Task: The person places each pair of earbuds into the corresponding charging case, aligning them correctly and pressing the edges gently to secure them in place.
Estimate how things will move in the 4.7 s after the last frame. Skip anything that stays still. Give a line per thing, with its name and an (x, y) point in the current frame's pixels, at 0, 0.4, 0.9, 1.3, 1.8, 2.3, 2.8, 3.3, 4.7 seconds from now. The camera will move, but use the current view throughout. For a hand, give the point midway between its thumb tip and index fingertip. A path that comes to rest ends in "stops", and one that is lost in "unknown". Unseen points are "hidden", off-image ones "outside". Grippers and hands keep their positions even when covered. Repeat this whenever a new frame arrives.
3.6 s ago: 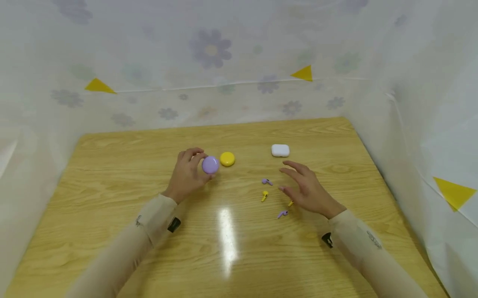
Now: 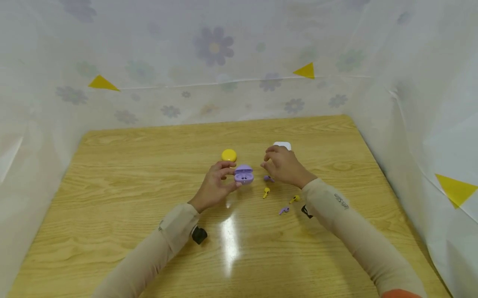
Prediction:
purple earbud: (267, 178) (266, 175) (264, 172) (262, 169) (244, 167) (240, 169) (240, 170) (239, 172) hidden
right hand: (265, 164) (270, 178) (269, 179) (264, 170) (248, 168) (242, 171) (243, 172) (243, 174) (261, 161)

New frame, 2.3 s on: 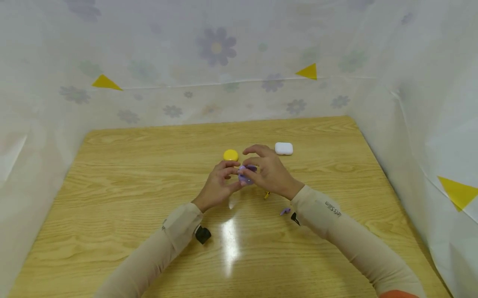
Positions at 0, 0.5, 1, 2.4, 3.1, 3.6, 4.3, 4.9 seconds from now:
right hand: (244, 171) (244, 173) (244, 175) (263, 161) (284, 179) (288, 203) (289, 210) (289, 212)

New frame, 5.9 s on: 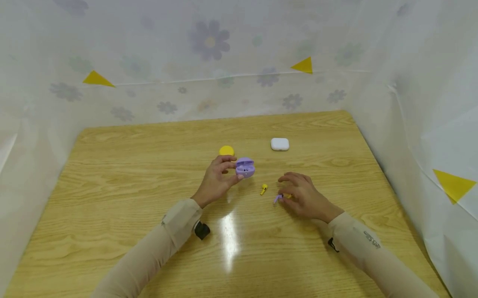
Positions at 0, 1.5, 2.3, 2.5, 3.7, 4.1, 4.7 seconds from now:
purple earbud: (278, 198) (258, 163) (250, 165) (250, 165) (251, 167) (249, 168) hidden
right hand: (282, 199) (262, 163) (256, 164) (256, 164) (256, 168) stops

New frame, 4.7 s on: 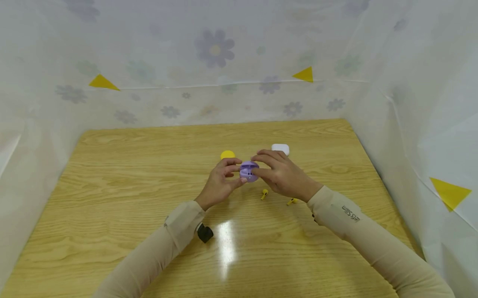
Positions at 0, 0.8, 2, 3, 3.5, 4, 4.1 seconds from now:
round purple earbud case: (249, 171) (249, 170) (249, 172) (250, 173) (219, 165) (194, 155) (191, 155)
left hand: (248, 175) (248, 174) (248, 175) (246, 174) (214, 167) (189, 156) (187, 155)
right hand: (257, 174) (254, 171) (251, 173) (252, 175) (261, 176) (266, 180) (266, 180)

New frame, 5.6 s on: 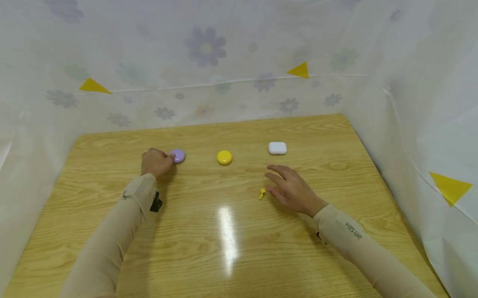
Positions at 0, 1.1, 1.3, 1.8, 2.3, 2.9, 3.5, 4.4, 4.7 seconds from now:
left hand: (173, 158) (196, 153) (208, 158) (223, 161) (224, 157) (225, 159) (227, 158) (224, 163) (227, 169)

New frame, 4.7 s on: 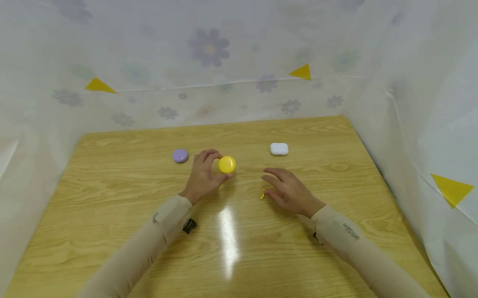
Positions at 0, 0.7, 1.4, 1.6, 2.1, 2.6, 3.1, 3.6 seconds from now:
round yellow earbud case: (227, 165) (234, 176) (241, 180) stops
left hand: (229, 169) (237, 180) (241, 183) (240, 184) (242, 187) stops
right hand: (266, 186) (250, 179) (247, 184) (250, 183) (248, 182) (246, 182) (245, 180) (246, 175)

